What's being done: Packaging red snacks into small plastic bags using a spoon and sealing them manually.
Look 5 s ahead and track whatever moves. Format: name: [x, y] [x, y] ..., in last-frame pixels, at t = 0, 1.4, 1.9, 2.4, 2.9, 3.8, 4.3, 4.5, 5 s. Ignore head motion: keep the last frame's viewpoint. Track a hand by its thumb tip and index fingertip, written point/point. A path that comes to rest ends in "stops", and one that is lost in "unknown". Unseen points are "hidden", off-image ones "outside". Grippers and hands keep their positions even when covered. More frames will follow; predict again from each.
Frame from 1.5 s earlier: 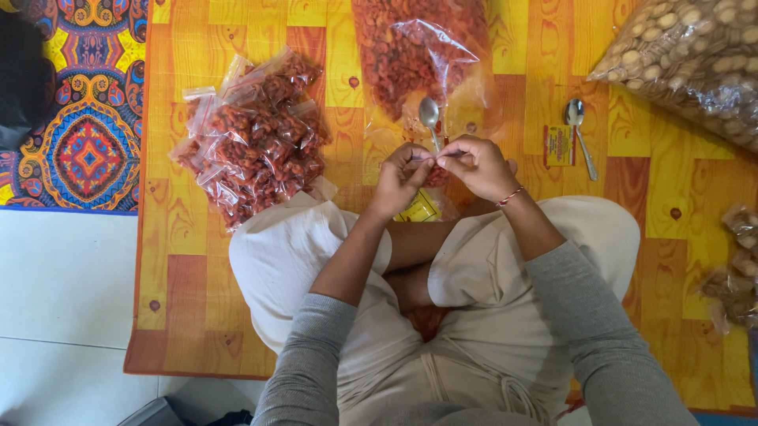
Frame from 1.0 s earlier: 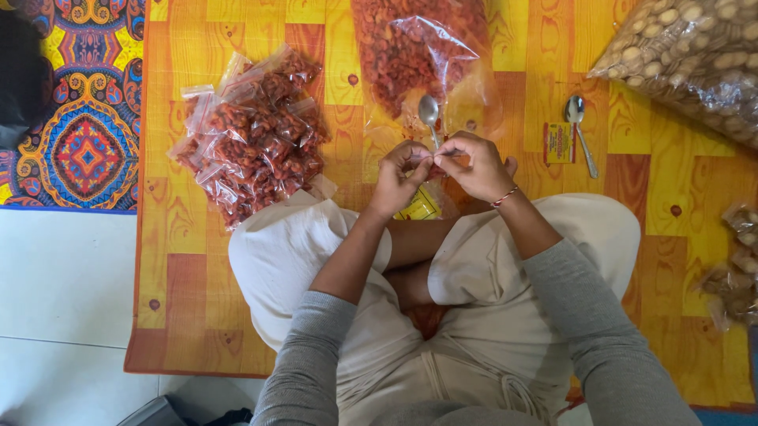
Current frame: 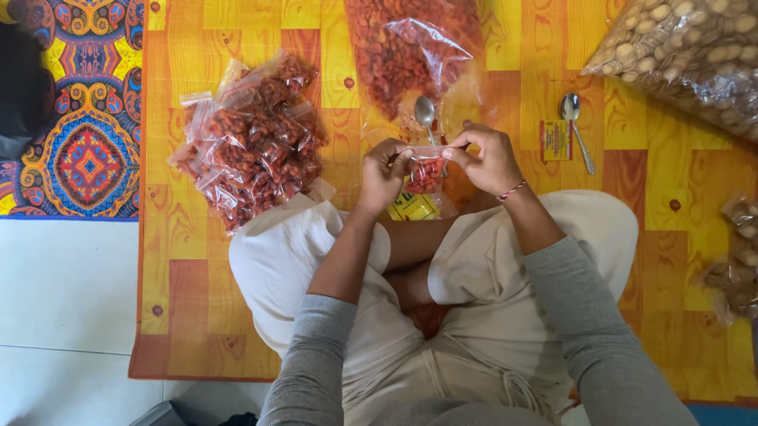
small clear zip bag for red snacks: [426, 170] [435, 182] [433, 176] [434, 178] [435, 180] [263, 81] [262, 89] [258, 102] [258, 102]
pack of plastic bags with yellow label: [416, 206] [416, 206] [416, 206] [416, 206] [416, 206] [416, 206] [416, 206] [394, 204] [411, 202]
left hand: [409, 150]/[415, 149] [433, 166]/[430, 159] [424, 161]/[423, 156] [423, 160]/[423, 158] [427, 160]/[427, 159] [256, 86]/[256, 97] [268, 92]/[272, 83] [362, 153]/[355, 147] [399, 201]/[388, 192]
right hand: [445, 152]/[449, 149] [438, 170]/[438, 162] [450, 161]/[450, 155] [453, 161]/[453, 152] [441, 164]/[441, 155] [451, 144]/[452, 139] [425, 179]/[417, 181] [412, 196]/[417, 191] [420, 191]/[424, 189]

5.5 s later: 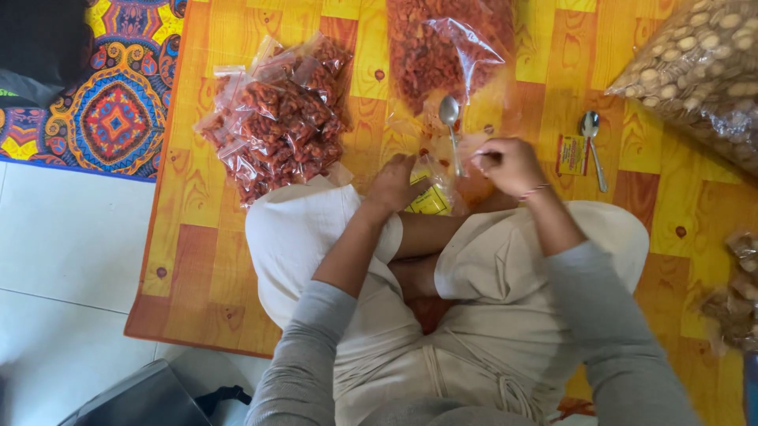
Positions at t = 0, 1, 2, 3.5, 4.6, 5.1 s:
metal spoon: [451, 125] [451, 125] [451, 125] hidden [454, 66] [495, 112]
small clear zip bag for red snacks: [469, 151] [449, 155] [452, 163] [407, 142] stops
left hand: [430, 181]/[415, 158] [454, 154]/[444, 161] [454, 186]/[450, 127] [425, 146]/[412, 127] [427, 145]/[412, 126] [431, 148]/[415, 128]
right hand: [474, 160]/[473, 154] [453, 167]/[452, 157] [460, 153]/[452, 155] [483, 97]/[485, 82] [458, 71]/[464, 79] [507, 128]/[505, 120]

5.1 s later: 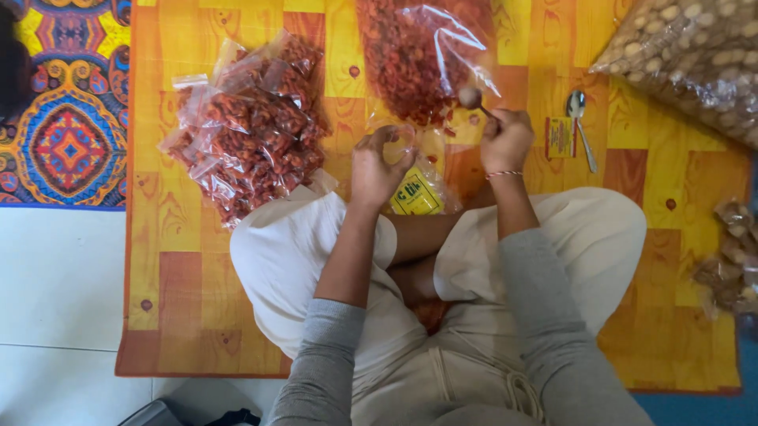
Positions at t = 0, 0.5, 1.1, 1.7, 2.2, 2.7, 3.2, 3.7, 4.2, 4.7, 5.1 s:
metal spoon: [480, 106] [495, 109] [460, 128] [471, 140] [439, 142] [459, 122] [454, 140] [472, 139] [428, 154] [480, 113] [447, 133]
small clear zip bag for red snacks: [397, 148] [410, 158] [408, 158] [411, 154] [412, 150] [395, 139] [395, 140] [406, 150] [409, 150] [401, 146] [396, 141]
left hand: [417, 152]/[398, 131] [425, 165]/[410, 144] [422, 168]/[410, 147] [422, 161]/[406, 139] [427, 159]/[409, 138] [412, 150]/[392, 130] [411, 150]/[392, 134] [415, 159]/[402, 138] [426, 161]/[409, 134] [419, 153]/[400, 134] [414, 149]/[395, 135]
right hand: [493, 120]/[490, 112] [510, 121]/[515, 115] [479, 133]/[481, 127] [502, 141]/[504, 139] [457, 154]/[450, 148] [481, 134]/[481, 131] [471, 145]/[479, 144] [504, 145]/[504, 142] [448, 170]/[438, 165] [494, 124]/[498, 118] [457, 134]/[456, 133]

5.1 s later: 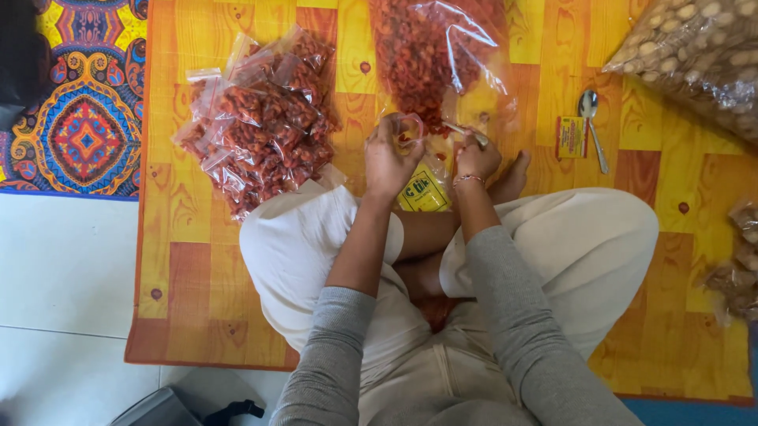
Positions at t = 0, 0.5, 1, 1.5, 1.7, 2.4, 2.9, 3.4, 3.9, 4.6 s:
metal spoon: [457, 129] [473, 134] [480, 134] [484, 135] [487, 136] [436, 147] [482, 126] [447, 150] [470, 139] [479, 129]
small clear zip bag for red snacks: [407, 134] [410, 139] [410, 138] [415, 141] [419, 144] [424, 142] [395, 129] [396, 130] [403, 133] [412, 140]
left hand: [424, 143]/[406, 128] [425, 148]/[406, 128] [427, 149]/[408, 132] [425, 153]/[409, 132] [427, 156]/[412, 130] [440, 152]/[420, 123] [419, 132]/[389, 110] [416, 130]/[387, 110] [419, 140]/[395, 115] [425, 150]/[405, 120]
right hand: [468, 130]/[466, 129] [493, 138]/[495, 140] [498, 144]/[501, 142] [512, 142]/[514, 141] [519, 137]/[522, 136] [454, 160]/[446, 154] [499, 137]/[503, 133] [470, 157]/[464, 161] [490, 148]/[503, 148] [506, 137]/[509, 134]

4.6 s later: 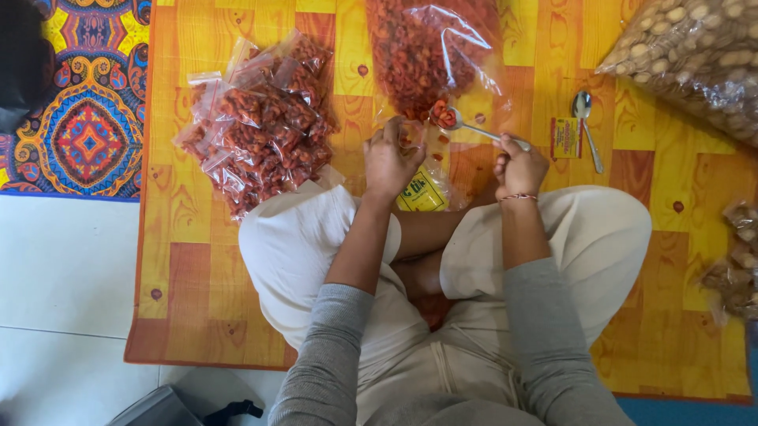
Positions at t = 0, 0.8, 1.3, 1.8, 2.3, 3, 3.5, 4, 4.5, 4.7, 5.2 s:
metal spoon: [476, 129] [426, 144] [489, 120] [444, 135] [470, 138] [468, 135] [478, 133] [474, 134] [494, 104] [469, 126] [444, 106]
small clear zip bag for red snacks: [410, 140] [421, 142] [393, 128] [383, 128] [403, 134] [432, 149] [448, 163] [448, 166] [431, 147] [429, 141] [444, 147]
left hand: [423, 150]/[403, 120] [438, 150]/[419, 113] [416, 132]/[382, 101] [406, 129]/[372, 105] [419, 143]/[397, 110] [449, 173]/[437, 115] [448, 176]/[454, 155] [450, 185]/[455, 160] [434, 164]/[434, 142] [432, 166]/[426, 132] [452, 175]/[452, 148]
right hand: [502, 136]/[505, 134] [449, 150]/[439, 148] [505, 130]/[507, 125] [457, 145]/[461, 140] [500, 148]/[502, 146] [490, 130]/[484, 125] [502, 122]/[494, 120] [493, 123]/[486, 120] [526, 98]/[523, 92] [491, 127]/[484, 125] [466, 135]/[465, 130]

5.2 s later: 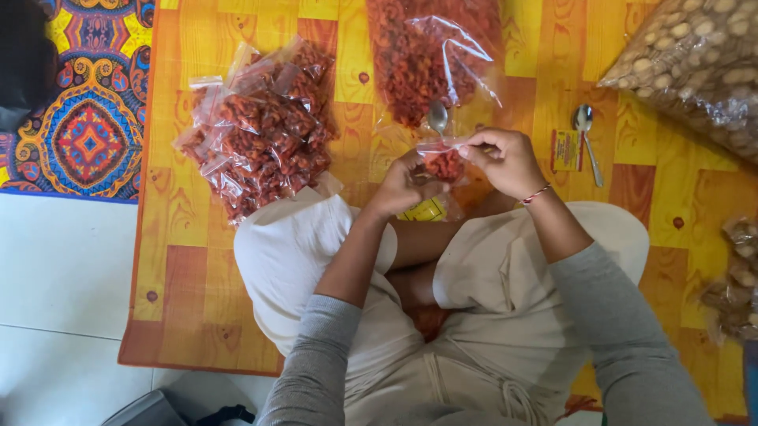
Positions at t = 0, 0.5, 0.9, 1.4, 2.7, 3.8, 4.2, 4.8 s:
small clear zip bag for red snacks: [442, 161] [444, 160] [443, 158] [442, 157] [432, 181] stops
left hand: [449, 189]/[450, 163] [451, 187]/[448, 160] [446, 180]/[445, 161] [437, 175]/[441, 146] [434, 159]/[437, 158] [434, 157]/[433, 152] [438, 161]/[436, 155] [440, 162]/[440, 157]
right hand: [464, 150]/[463, 145] [468, 149]/[468, 146] [467, 149]/[466, 145] [466, 147]/[465, 141] [444, 174]/[443, 165] [453, 168]/[450, 160] stops

